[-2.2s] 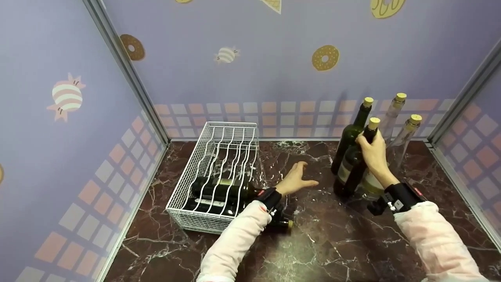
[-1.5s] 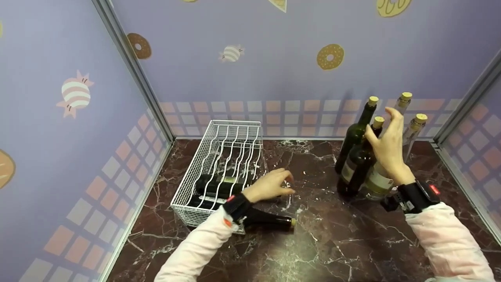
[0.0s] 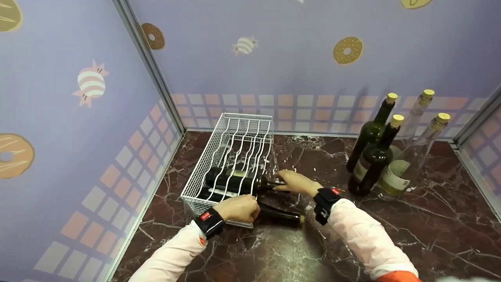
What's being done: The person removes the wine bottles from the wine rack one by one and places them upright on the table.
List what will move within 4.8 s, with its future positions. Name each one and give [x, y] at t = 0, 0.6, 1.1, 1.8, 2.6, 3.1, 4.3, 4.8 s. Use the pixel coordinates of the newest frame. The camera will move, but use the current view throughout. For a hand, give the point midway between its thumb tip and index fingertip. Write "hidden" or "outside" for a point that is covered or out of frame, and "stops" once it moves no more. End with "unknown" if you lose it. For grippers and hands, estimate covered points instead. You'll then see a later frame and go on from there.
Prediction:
dark green wine bottle: [246, 183] [245, 183] [249, 183] [267, 183] [297, 186] [314, 183] [325, 174] [326, 175]
left hand: [248, 217] [248, 216] [247, 216] [248, 216] [248, 215] [249, 215] [280, 195] [307, 179]
right hand: [272, 180] [265, 186] [271, 187] [290, 187] [321, 188] [342, 180] [352, 160] [353, 161]

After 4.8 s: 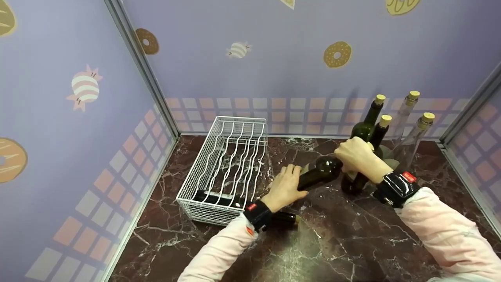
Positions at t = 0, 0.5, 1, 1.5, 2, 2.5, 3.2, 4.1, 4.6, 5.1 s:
dark green wine bottle: [319, 173] [319, 172] [318, 173] [318, 176] [319, 176] [316, 174] [309, 166] [317, 167] [321, 168] [329, 172]
left hand: [301, 179] [303, 175] [306, 175] [309, 178] [309, 177] [308, 176] [302, 168] [312, 169] [319, 170] [327, 173]
right hand: [345, 160] [341, 161] [339, 162] [340, 164] [339, 164] [336, 164] [325, 154] [322, 141] [324, 136] [330, 140]

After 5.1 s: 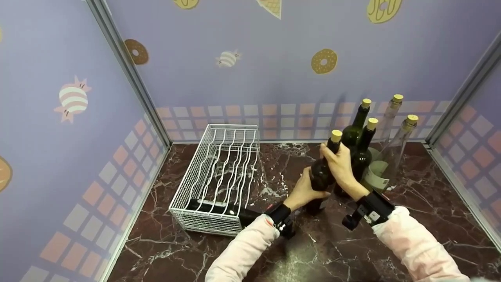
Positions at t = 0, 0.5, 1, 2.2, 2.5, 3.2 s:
dark green wine bottle: [320, 176] [339, 182] [360, 186] [393, 189] stops
left hand: [319, 177] [319, 182] [314, 181] [309, 180] stops
right hand: [320, 144] [341, 146] [367, 149] [404, 153] [406, 154] [401, 155]

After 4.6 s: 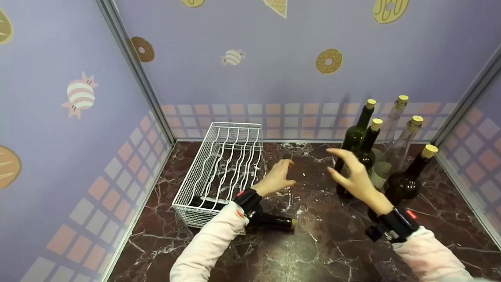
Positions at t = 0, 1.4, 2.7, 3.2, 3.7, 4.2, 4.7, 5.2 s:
tall tapered brown wine bottle: [233, 213] [233, 213] [252, 216] [252, 215] [254, 212] [258, 212] [271, 213] [289, 210]
left hand: [291, 171] [252, 205] [241, 223] [242, 226] [241, 226] [242, 225] stops
right hand: [327, 157] [272, 192] [258, 216] [262, 218] [270, 217] [278, 216] [295, 215] [315, 212]

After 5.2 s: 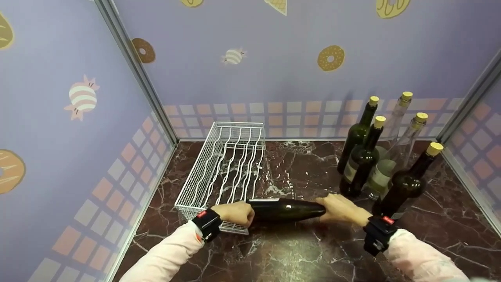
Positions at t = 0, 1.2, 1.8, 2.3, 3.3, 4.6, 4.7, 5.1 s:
tall tapered brown wine bottle: [291, 210] [311, 198] [312, 197] [314, 195] [318, 190] [322, 190] [322, 190] [321, 186]
left hand: [243, 221] [246, 218] [271, 192] [294, 188] [307, 190] [312, 192] stops
right hand: [318, 211] [351, 194] [352, 189] [354, 184] [350, 179] [342, 184] [340, 183] [336, 176]

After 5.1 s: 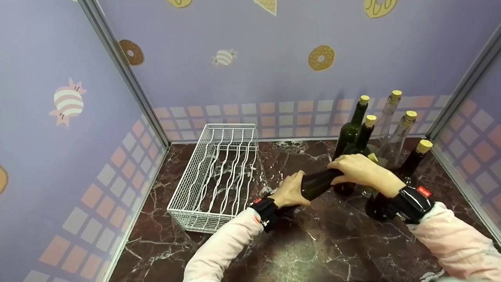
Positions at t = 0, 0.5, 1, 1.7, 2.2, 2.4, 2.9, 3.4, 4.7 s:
tall tapered brown wine bottle: [315, 186] [311, 182] [305, 171] [311, 172] [313, 177] [314, 177] [320, 175] [326, 176] [357, 181]
left hand: [305, 189] [302, 186] [298, 176] [305, 177] [310, 180] [311, 180] [318, 179] [320, 180] [310, 177]
right hand: [329, 176] [321, 167] [329, 158] [323, 143] [318, 139] [320, 138] [323, 137] [329, 138] [361, 145]

